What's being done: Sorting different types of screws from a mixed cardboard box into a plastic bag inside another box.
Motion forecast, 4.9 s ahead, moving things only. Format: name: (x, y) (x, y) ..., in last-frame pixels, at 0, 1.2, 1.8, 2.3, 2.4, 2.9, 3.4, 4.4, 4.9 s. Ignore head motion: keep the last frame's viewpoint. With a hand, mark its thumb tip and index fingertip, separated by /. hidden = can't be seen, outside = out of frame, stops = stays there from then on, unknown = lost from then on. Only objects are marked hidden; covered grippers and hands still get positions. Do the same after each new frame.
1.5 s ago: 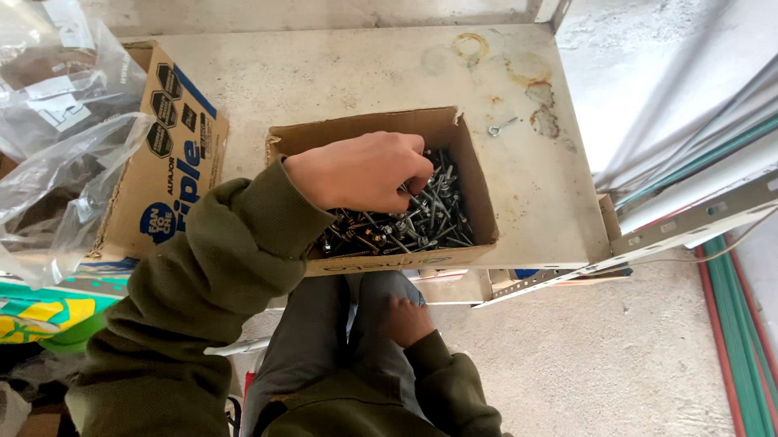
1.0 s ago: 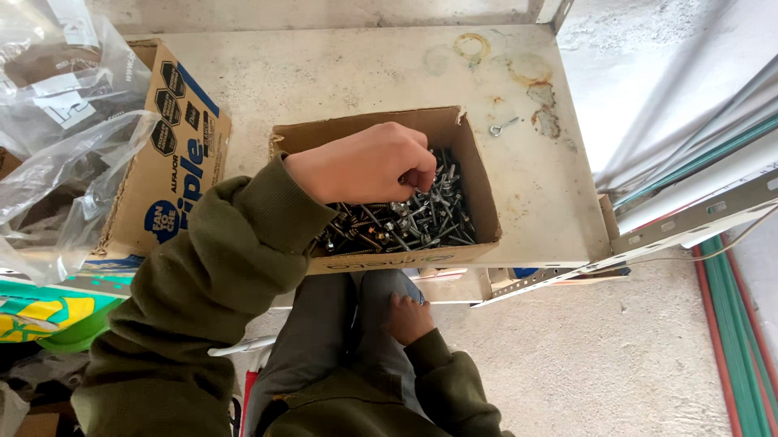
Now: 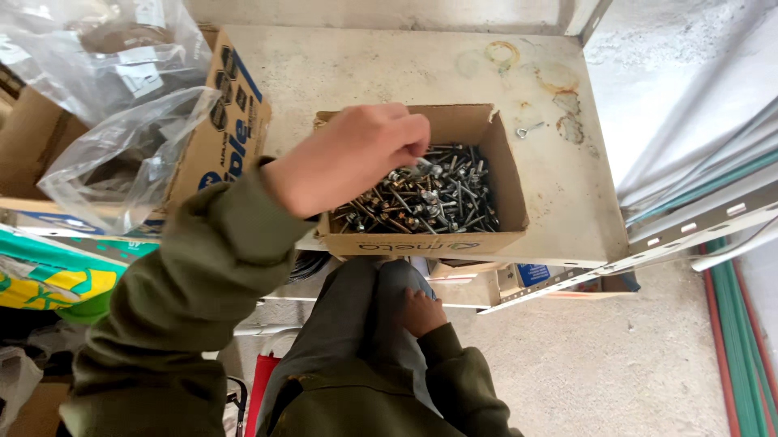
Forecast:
silver hex-head screw: (421, 164) (55, 143) hidden hidden hidden hidden hidden hidden hidden
small bunch of silver screws: hidden hidden hidden hidden hidden hidden (368, 133) (318, 102) (285, 82)
left hand: (412, 159)/(416, 158) (31, 132)/(13, 144) (141, 294)/(162, 284) (351, 300)/(347, 300) (349, 291)/(344, 291) (340, 302)/(336, 293) (340, 312)/(337, 298) stops
right hand: (392, 314)/(410, 294) (404, 321)/(420, 293) (406, 338)/(414, 308) (490, 281)/(492, 262) (460, 235)/(461, 208) (390, 146)/(421, 155) (359, 144)/(364, 132) (365, 139)/(370, 142) (275, 91)/(287, 85)

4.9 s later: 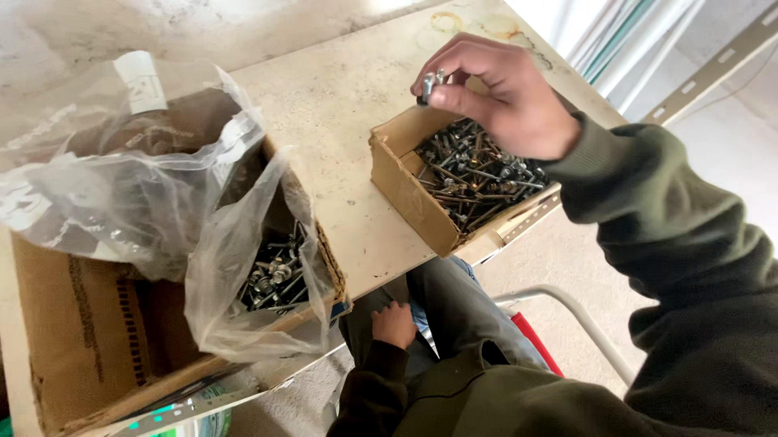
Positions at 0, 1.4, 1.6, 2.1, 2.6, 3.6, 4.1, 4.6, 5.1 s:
small bunch of silver screws: hidden hidden hidden hidden hidden (491, 91) (508, 82) (503, 95) (468, 128)
right hand: (430, 97)/(422, 90) (469, 125)/(460, 118) (468, 153)/(461, 146) (467, 172)/(466, 149) (478, 172)/(470, 157) (506, 115)/(487, 118) (505, 91)/(497, 98) (497, 128)/(487, 101) (457, 175)/(453, 134)

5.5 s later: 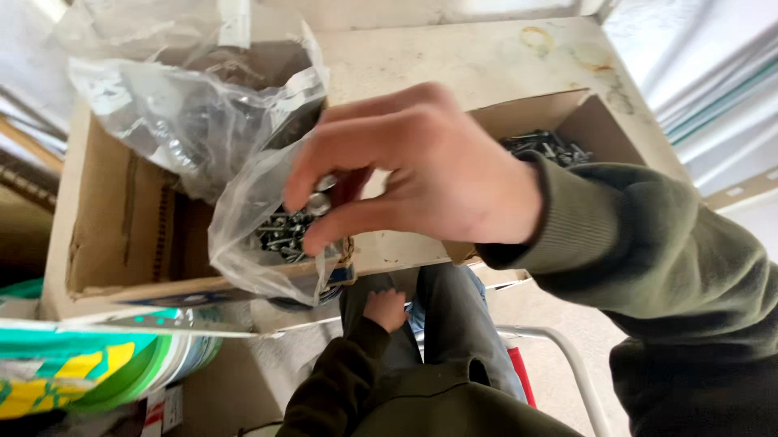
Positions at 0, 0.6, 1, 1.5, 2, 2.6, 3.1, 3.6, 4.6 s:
small bunch of silver screws: (320, 198) (294, 188) hidden hidden hidden hidden hidden hidden hidden
small bunch of silver screws: hidden hidden hidden hidden (501, 172) (514, 178) (534, 149) (536, 170) (520, 179)
right hand: (307, 251)/(304, 209) (280, 220)/(255, 196) (286, 210)/(262, 173) (508, 162)/(494, 147) (498, 188)/(499, 174) (504, 180)/(505, 176) (507, 145)/(493, 146) (518, 177)/(526, 183) (507, 188)/(510, 181)

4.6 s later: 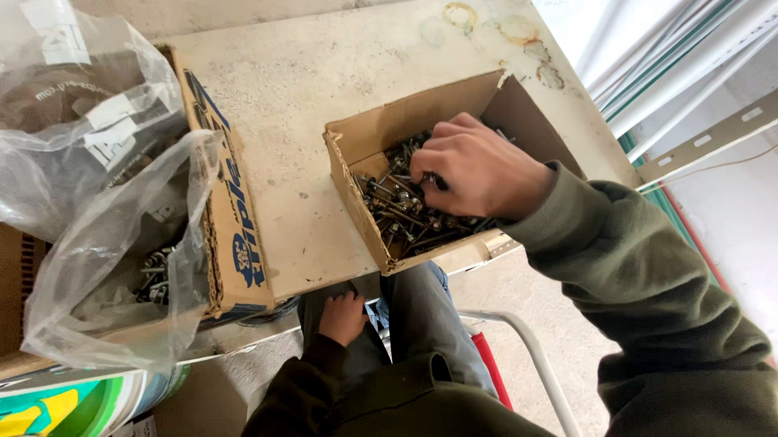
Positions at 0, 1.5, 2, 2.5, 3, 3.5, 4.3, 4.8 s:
small bunch of silver screws: (434, 180) (413, 177) (368, 146) (99, 267) (86, 285) hidden hidden hidden
right hand: (422, 190)/(424, 183) (411, 190)/(405, 177) (365, 171)/(370, 141) (127, 284)/(68, 252) (110, 308)/(56, 268) (302, 137)/(301, 144) (380, 174)/(391, 166) (357, 184)/(372, 169)

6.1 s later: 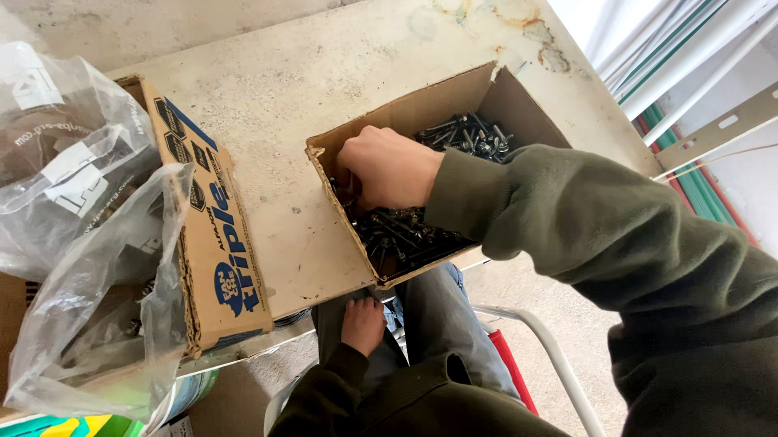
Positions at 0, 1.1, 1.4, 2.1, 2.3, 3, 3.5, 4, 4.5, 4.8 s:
pair of long silver screws: hidden hidden hidden hidden hidden hidden hidden hidden (337, 119) (261, 98)
right hand: (357, 202)/(353, 183) (34, 349)/outside (21, 358)/outside (335, 158)/(344, 168) (349, 193)/(362, 186) (355, 199)/(368, 182) (363, 197)/(366, 192) (352, 201)/(363, 186) (331, 127)/(343, 130) (249, 106)/(252, 77)

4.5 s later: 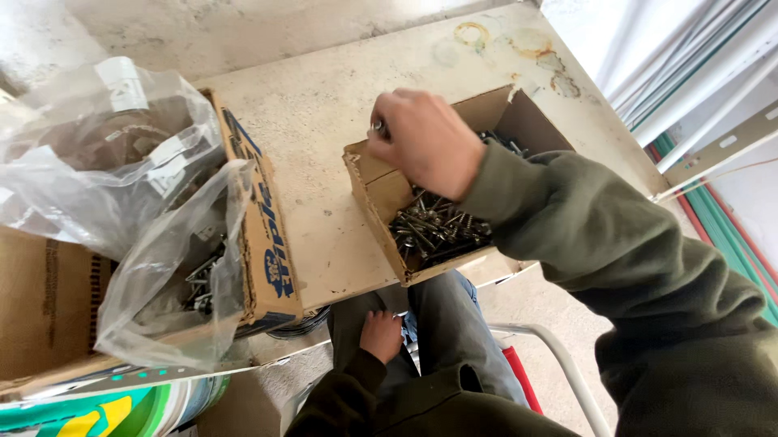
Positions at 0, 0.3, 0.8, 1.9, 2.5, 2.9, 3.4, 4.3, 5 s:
pair of long silver screws: (378, 126) (334, 98) (120, 290) hidden hidden hidden hidden hidden hidden
left hand: (401, 334)/(395, 327) (402, 337)/(397, 327) (399, 333)/(396, 332) (401, 337)/(399, 329) (466, 338)/(460, 321) (437, 201)/(427, 211) (429, 189)/(407, 192) (417, 200)/(400, 202) (419, 178)/(411, 194)
right hand: (373, 133)/(382, 136) (325, 104)/(329, 81) (155, 310)/(132, 304) (485, 326)/(482, 331) (433, 288)/(432, 269) (426, 299)/(434, 284) (416, 306)/(438, 288) (417, 310)/(442, 270) (415, 307)/(444, 263)

